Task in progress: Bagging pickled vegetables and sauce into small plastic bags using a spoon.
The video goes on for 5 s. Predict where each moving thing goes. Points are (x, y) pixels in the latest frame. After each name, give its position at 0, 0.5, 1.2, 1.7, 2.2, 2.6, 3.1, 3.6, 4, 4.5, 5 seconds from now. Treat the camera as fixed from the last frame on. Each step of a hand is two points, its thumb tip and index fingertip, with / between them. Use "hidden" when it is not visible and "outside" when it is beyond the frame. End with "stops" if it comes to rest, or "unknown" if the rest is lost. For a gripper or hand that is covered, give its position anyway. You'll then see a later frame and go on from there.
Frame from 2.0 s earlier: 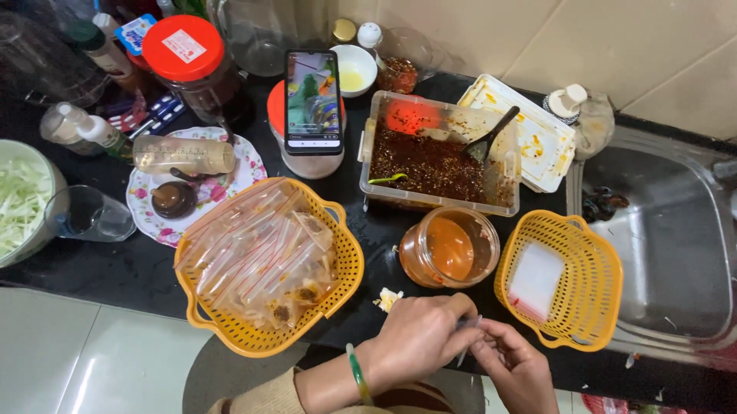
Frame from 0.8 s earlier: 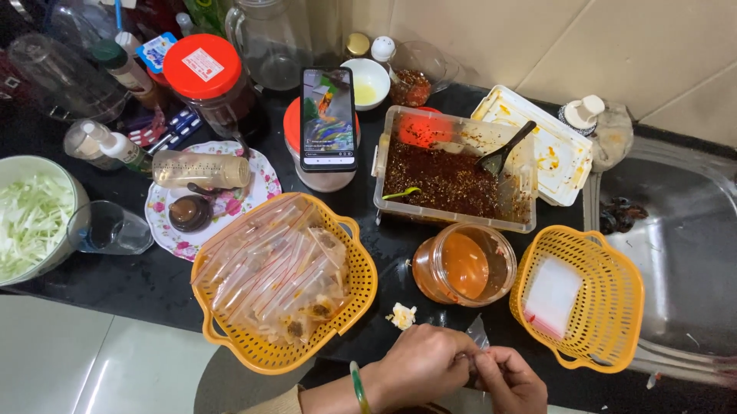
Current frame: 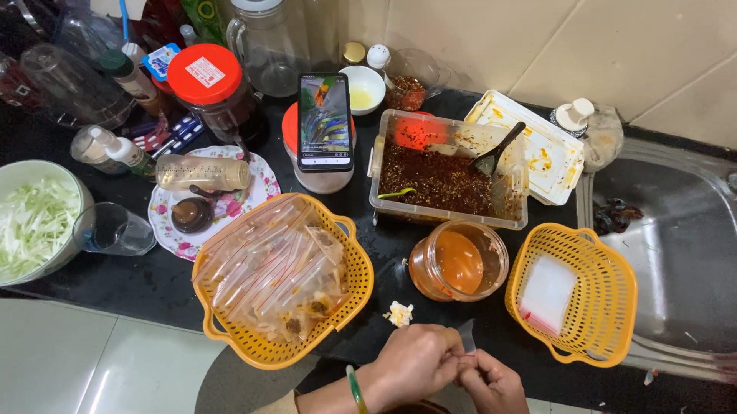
small clear zip bag: (465, 338) (461, 350) (440, 339) (434, 340) (455, 373) (459, 387) (471, 369) (470, 359) (464, 360) (463, 361) (470, 363)
left hand: (457, 360)/(455, 360) (456, 389)/(454, 378) (449, 348)/(438, 325) (419, 330)/(414, 333) (447, 379)/(442, 379) (451, 390)/(449, 393) (459, 266)/(457, 263) (483, 269)/(480, 256) (468, 247)/(466, 247) (482, 243)/(464, 265) (468, 243)/(467, 259)
right hand: (461, 364)/(459, 378) (490, 388)/(489, 396) (441, 355)/(435, 353) (454, 361)/(447, 357) (452, 393)/(427, 346) (449, 406)/(426, 348) (469, 385)/(456, 349) (460, 377)/(460, 334) (451, 378)/(454, 334) (447, 381)/(456, 337) (454, 378)/(461, 336)

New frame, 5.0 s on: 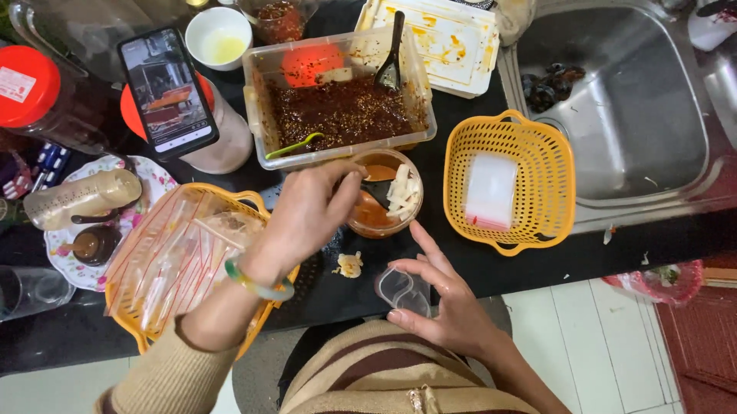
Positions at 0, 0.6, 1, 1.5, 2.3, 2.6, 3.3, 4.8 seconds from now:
small clear zip bag: (404, 292) (404, 289) (448, 255) (445, 183) (412, 176) (408, 174) (416, 177) (420, 177)
black plastic spoon: (378, 190) (365, 199) (347, 196) (341, 171) (368, 132) (395, 156) (361, 133) (394, 154)
left hand: (356, 174)/(368, 191) (324, 188)/(345, 194) (303, 177)/(325, 187) (315, 106)/(329, 140) (355, 68)/(358, 125) (394, 93)/(361, 134) (319, 72)/(314, 131) (337, 199)/(349, 173)
right hand: (391, 313)/(390, 269) (393, 311)/(389, 268) (443, 283)/(437, 237) (431, 211)/(426, 161) (389, 193)/(406, 143) (378, 187)/(401, 136) (394, 193)/(416, 138) (403, 188)/(425, 142)

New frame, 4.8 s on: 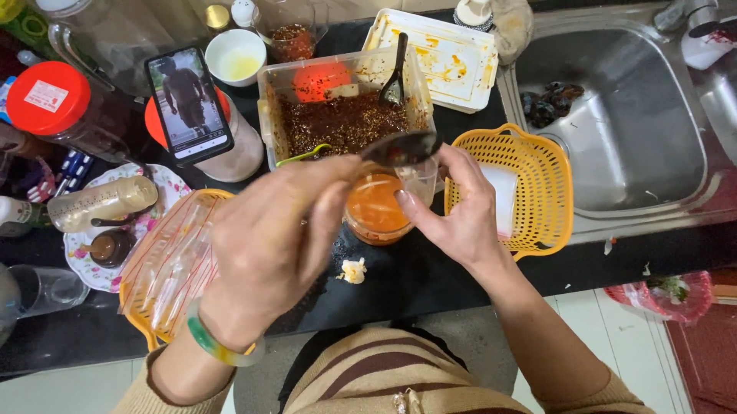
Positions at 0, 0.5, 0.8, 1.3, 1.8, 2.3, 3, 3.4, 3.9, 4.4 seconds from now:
small clear zip bag: (419, 182) (447, 262) (424, 266) (465, 251) (456, 257) (426, 276) (420, 271) (409, 259) (405, 260) (411, 257)
black plastic spoon: (391, 151) (357, 183) (358, 193) (367, 197) (372, 196) (375, 198) (379, 201) (376, 207) (378, 208) (370, 199)
left hand: (341, 189)/(352, 168) (312, 201)/(321, 188) (339, 204)/(347, 191) (366, 192)/(363, 183) (368, 186)/(361, 186) (393, 182)/(384, 198) (343, 187)/(361, 190) (343, 197)/(356, 198) (341, 199)/(355, 199) (324, 185)/(339, 184)
right hand: (403, 192)/(424, 149) (459, 280)/(472, 231) (416, 278)/(429, 252) (493, 244)/(453, 214) (461, 252)/(449, 237) (411, 295)/(416, 239) (404, 289)/(429, 235) (389, 277)/(423, 231) (385, 265)/(411, 237) (404, 269)/(426, 229)

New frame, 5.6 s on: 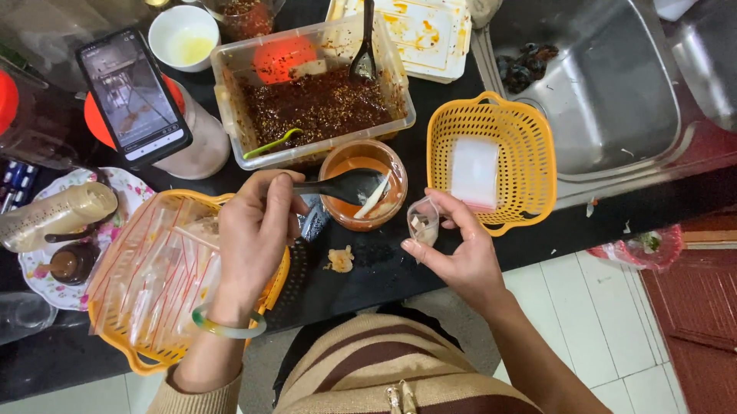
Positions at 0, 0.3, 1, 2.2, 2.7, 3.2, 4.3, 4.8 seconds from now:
small clear zip bag: (424, 223) (416, 222) (420, 199) (429, 212) (430, 201) (430, 186) (436, 151) (428, 107)
black plastic spoon: (340, 186) (337, 177) (366, 185) (341, 179) stops
small green plastic spoon: (273, 144) (273, 144) (273, 144) (278, 140) (291, 137) (303, 117) (334, 103) (318, 81)
left hand: (281, 178)/(300, 178) (270, 173)/(292, 174) (311, 233)/(318, 212) (249, 156)/(247, 167) (256, 139)/(254, 140) (307, 116)/(290, 121) (317, 82)/(331, 94) (293, 58)/(306, 70)
right hand: (404, 248)/(429, 192) (398, 248)/(420, 190) (397, 218)/(437, 164) (416, 228)/(440, 181) (420, 214)/(441, 171) (421, 202)/(443, 158) (422, 169)/(446, 123) (408, 128)/(438, 75)

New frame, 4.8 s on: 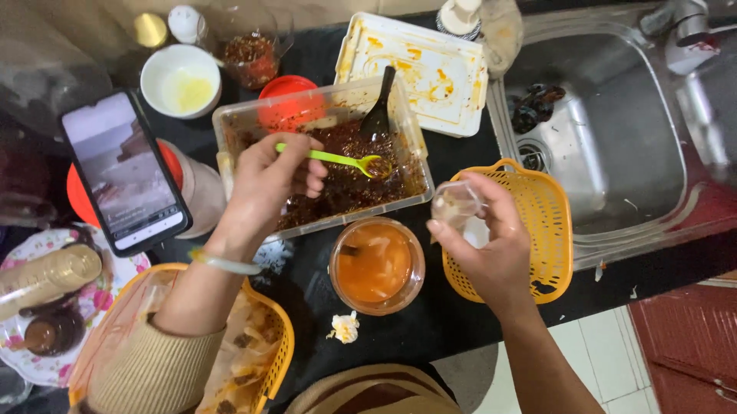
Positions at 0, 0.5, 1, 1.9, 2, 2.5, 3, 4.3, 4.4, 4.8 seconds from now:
small clear zip bag: (456, 206) (434, 196) (440, 199) (480, 267) (474, 285) (432, 315) (388, 330) outside (238, 411) (251, 340)
small green plastic spoon: (332, 158) (416, 197) (388, 188) (300, 215) (294, 217) (268, 225) stops
left hand: (307, 139)/(320, 146) (363, 223)/(382, 205) (329, 182)/(354, 181) (297, 215)/(270, 216) (298, 227)/(279, 234) (369, 361)/(367, 347) (394, 376)/(383, 358) outside outside (215, 409)/(199, 393)
right hand: (432, 225)/(468, 174) (418, 223)/(457, 158) (422, 226)/(465, 162) (467, 304)/(501, 244) (463, 324)/(495, 262) (422, 342)/(439, 298) (382, 358)/(403, 317) outside/(262, 408) outside/(288, 400) (363, 392)/(360, 379)

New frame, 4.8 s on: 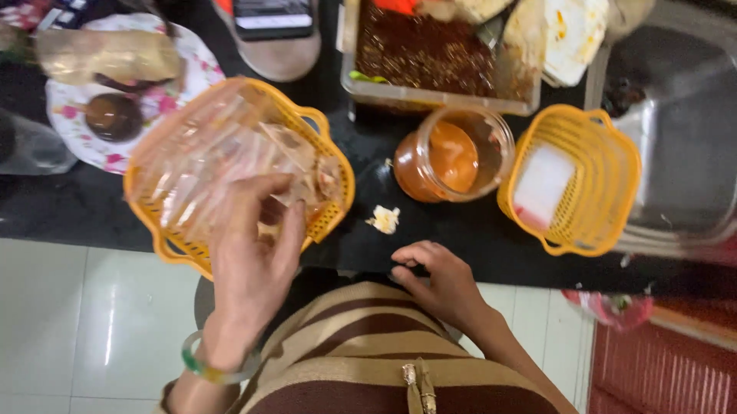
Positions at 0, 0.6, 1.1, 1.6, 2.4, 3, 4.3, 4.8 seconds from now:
small clear zip bag: hidden hidden hidden (545, 181) (553, 226) (512, 256) (470, 235) (480, 259)
crumpled stained white tissue: (385, 219) hidden hidden (406, 225) stops
left hand: (297, 206)/(288, 185) (387, 220)/(387, 226) (402, 231)/(401, 240) (437, 263)/(434, 262) (538, 275)/(544, 243) (486, 268)/(498, 264) (444, 255)/(441, 254) (471, 282)/(463, 279)
right hand: (397, 271)/(393, 262) (405, 264)/(404, 254) (426, 269)/(429, 235) (524, 208)/(536, 217) (558, 248)/(553, 252) (490, 263)/(492, 264) (459, 265)/(460, 279) (484, 260)/(490, 283)

